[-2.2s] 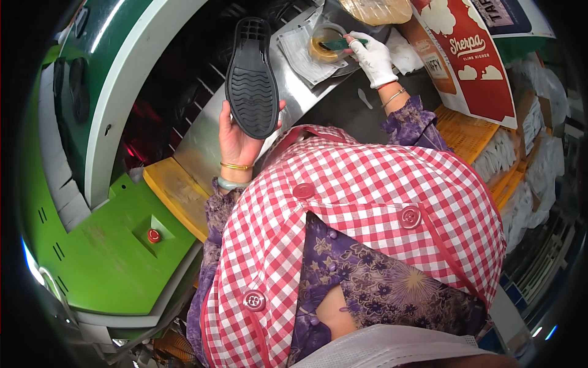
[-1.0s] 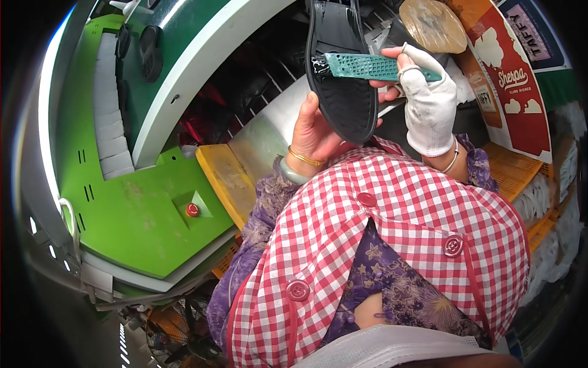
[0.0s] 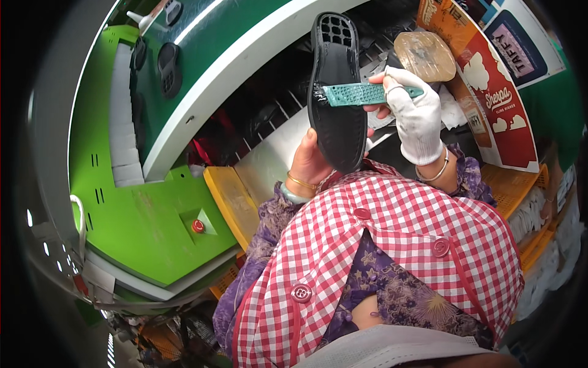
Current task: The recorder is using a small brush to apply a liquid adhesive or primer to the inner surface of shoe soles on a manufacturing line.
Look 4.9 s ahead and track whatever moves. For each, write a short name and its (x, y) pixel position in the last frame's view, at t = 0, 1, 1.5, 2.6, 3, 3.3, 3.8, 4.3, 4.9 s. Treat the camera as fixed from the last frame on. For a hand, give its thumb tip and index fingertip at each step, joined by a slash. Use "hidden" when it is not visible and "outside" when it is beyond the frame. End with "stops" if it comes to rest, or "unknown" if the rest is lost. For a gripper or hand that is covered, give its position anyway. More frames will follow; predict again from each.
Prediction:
green glue brush: (360, 94) (338, 145) (314, 151) (371, 139) (366, 99) (328, 140) (419, 111) (396, 134) (406, 108)
black shoe sole: (336, 90) (346, 107) (340, 143) (340, 148) (341, 116) (340, 99) (283, 64) outside hidden
black shoe sole: (169, 69) (169, 69) (169, 69) (169, 69) (169, 69) (169, 69) (169, 69) (179, 71) (203, 41)
left hand: (308, 129)/(350, 109) (292, 121)/(332, 113) (298, 121)/(333, 128) (295, 116)/(318, 131) (292, 112)/(326, 114) (297, 100)/(328, 97) (247, 82)/(294, 59) (224, 37)/(208, 35) (218, 74)/(198, 55)
right hand: (387, 79)/(373, 77) (350, 124)/(339, 127) (312, 131)/(310, 134) (377, 121)/(373, 127) (388, 85)/(377, 85) (349, 138)/(340, 129) (434, 129)/(428, 113) (415, 146)/(410, 136) (424, 110)/(420, 105)

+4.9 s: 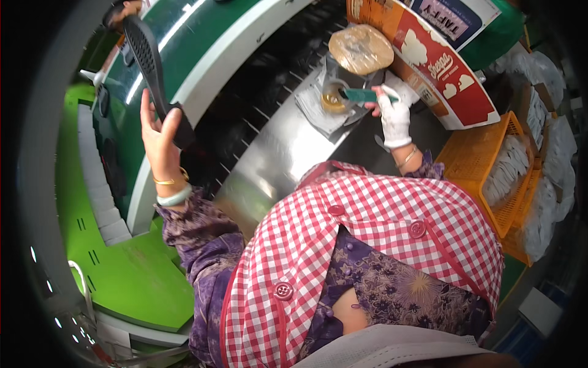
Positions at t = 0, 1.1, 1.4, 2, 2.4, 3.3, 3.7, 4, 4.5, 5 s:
green glue brush: (361, 95) (356, 82) (332, 81) (300, 100) (302, 125) (291, 149) (279, 159) (280, 164) (339, 114) (350, 85)
black shoe sole: (154, 78) (281, 135) (272, 124) (273, 117) (267, 116) (285, 147) (286, 164) (291, 164) (288, 152) (278, 157)
left hand: (173, 110)/(152, 94) (266, 146)/(276, 127) (244, 138)/(273, 115) (237, 131)/(274, 98) (238, 126)/(269, 96) (251, 122)/(302, 112) (256, 122)/(299, 120) (256, 123)/(303, 127) (255, 139)/(286, 134) (253, 171)/(277, 160)
right hand: (379, 93)/(375, 88) (371, 74)/(367, 73) (362, 64)/(350, 68) (322, 79)/(309, 83) (317, 108)/(307, 110) (288, 123)/(287, 130) (271, 141)/(271, 142) (278, 140)/(279, 143) (353, 90)/(347, 94) (358, 81)/(356, 77)

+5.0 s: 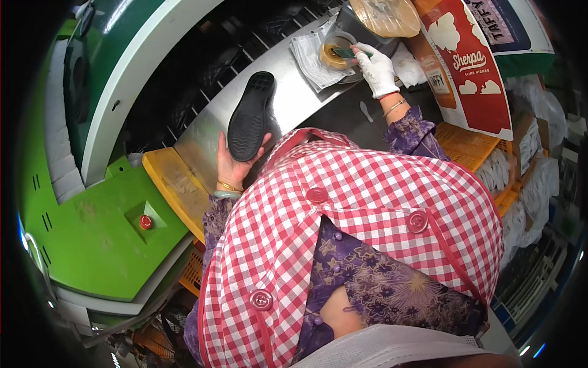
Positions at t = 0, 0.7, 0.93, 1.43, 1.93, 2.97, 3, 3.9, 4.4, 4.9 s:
green glue brush: (345, 53) (323, 59) (298, 58) (309, 34) outside (309, 67) (309, 63) (290, 105) (262, 110) (273, 109)
black shoe sole: (251, 116) (264, 77) (270, 57) (282, 52) (290, 63) (276, 59) (275, 58) (285, 71) (284, 101) (282, 110)
left hand: (219, 130)/(248, 120) (232, 93)/(266, 78) (228, 77)/(272, 55) (238, 82)/(290, 60) (247, 105)/(297, 80) (231, 75)/(280, 62) (231, 75)/(280, 61) (217, 81)/(282, 67) (224, 78)/(282, 78) (222, 81)/(277, 95)
right hand: (356, 51)/(354, 46) (355, 46)/(339, 49) (338, 39)/(316, 42) (347, 29)/(333, 21) outside (338, 57)/(321, 58) (342, 51)/(324, 50) (309, 85)/(295, 85) (263, 80)/(257, 88) (264, 89)/(268, 95)

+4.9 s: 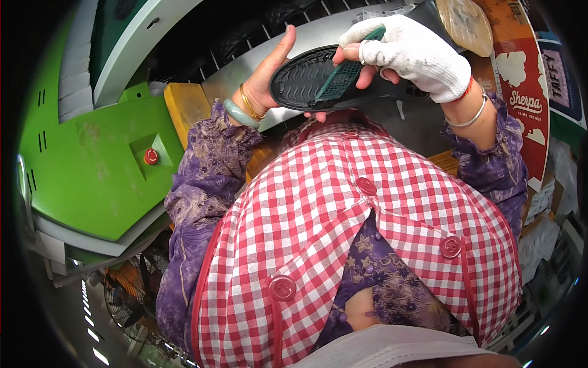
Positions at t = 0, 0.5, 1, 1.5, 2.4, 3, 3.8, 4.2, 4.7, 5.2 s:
green glue brush: (344, 75) (379, 70) (419, 46) (352, 72) (336, 69) (519, 54) (447, 65) (432, 58) (414, 50) (413, 48)
black shoe sole: (345, 80) (346, 81) (347, 60) (352, 37) (354, 31) hidden hidden hidden hidden hidden
black shoe sole: outside outside outside outside outside outside outside outside (310, 54) (317, 63)
left hand: (285, 26)/(341, 62) (277, 21)/(337, 57) (269, 25)/(329, 52) (289, 19)/(349, 36) (287, 27)/(340, 35) unknown
right hand: (344, 50)/(341, 58) (401, 53)/(379, 49) (449, 35)/(426, 33) (380, 70)/(368, 62) (366, 82)/(362, 66) (547, 110)/(529, 72) (471, 77)/(461, 67) (449, 61)/(447, 57) (426, 49)/(426, 46) (427, 49)/(426, 47)

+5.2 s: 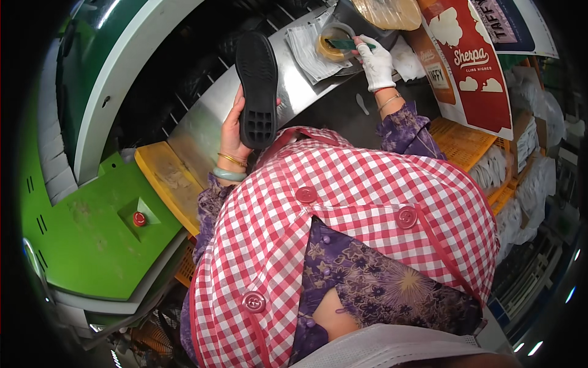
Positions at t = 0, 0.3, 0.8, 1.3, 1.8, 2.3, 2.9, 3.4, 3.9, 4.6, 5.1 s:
green glue brush: (345, 44) (334, 48) (284, 53) (282, 80) (280, 97) (257, 103) (254, 106) (335, 44) (351, 40) (325, 46) (294, 51)
black shoe sole: (257, 90) (253, 85) (262, 67) (254, 55) (264, 60) (271, 97) (279, 108) (250, 80) (248, 110) (257, 66) (270, 41)
left hand: (239, 96)/(255, 79) (217, 95)/(248, 75) (208, 86)/(256, 57) (203, 72)/(247, 42) (207, 71)/(258, 43) (218, 62)/(277, 62) (221, 62)/(273, 80) (215, 78)/(244, 68) (217, 122)/(248, 117) (224, 80)/(262, 64) (224, 72)/(273, 50)
right hand: (358, 40)/(357, 38) (361, 41)/(351, 43) (318, 35)/(302, 35) (306, 61)/(293, 60) (296, 73)/(285, 76) (250, 77)/(251, 80) (255, 87)/(251, 90) (363, 27)/(349, 32) (361, 37)/(360, 35) (362, 32)/(345, 34) (333, 33)/(314, 31)

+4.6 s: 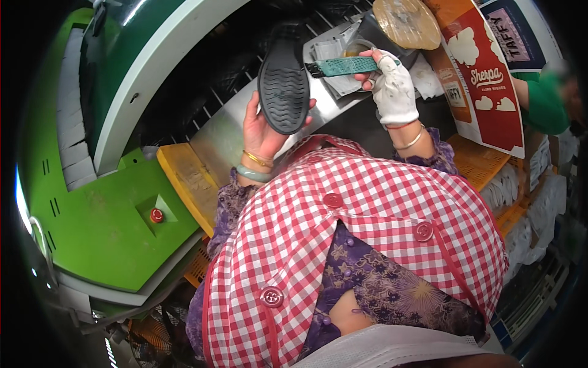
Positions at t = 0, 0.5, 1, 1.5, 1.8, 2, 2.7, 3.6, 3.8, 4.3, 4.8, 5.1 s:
green glue brush: (347, 65) (323, 69) (344, 42) (343, 20) (333, 66) (325, 75) (310, 113) (284, 121) (295, 121) (324, 109) (301, 95) (331, 61)
black shoe sole: (284, 81) (299, 59) (310, 61) (306, 72) (307, 69) (303, 69) (303, 81) (297, 116) (300, 116) (299, 119) (296, 84) (299, 86)
left hand: (253, 91)/(289, 79) (257, 84)/(301, 67) (274, 96)/(318, 82) (270, 111)/(312, 97) (271, 92)/(314, 79) (265, 89)/(310, 78) (253, 87)/(302, 80) (262, 91)/(291, 98) (262, 90)/(289, 102) (256, 92)/(280, 101) (256, 80)/(293, 75) (258, 80)/(295, 75)
right hand: (381, 53)/(365, 55) (358, 55)/(342, 52) (382, 36)/(365, 31) (374, 16)/(361, 12) (363, 56)/(349, 52) (354, 63)/(340, 61) (327, 95)/(313, 94) (284, 99)/(281, 104) (295, 96)/(292, 101) (334, 89)/(327, 93) (324, 70)/(313, 73) (343, 64)/(337, 56)

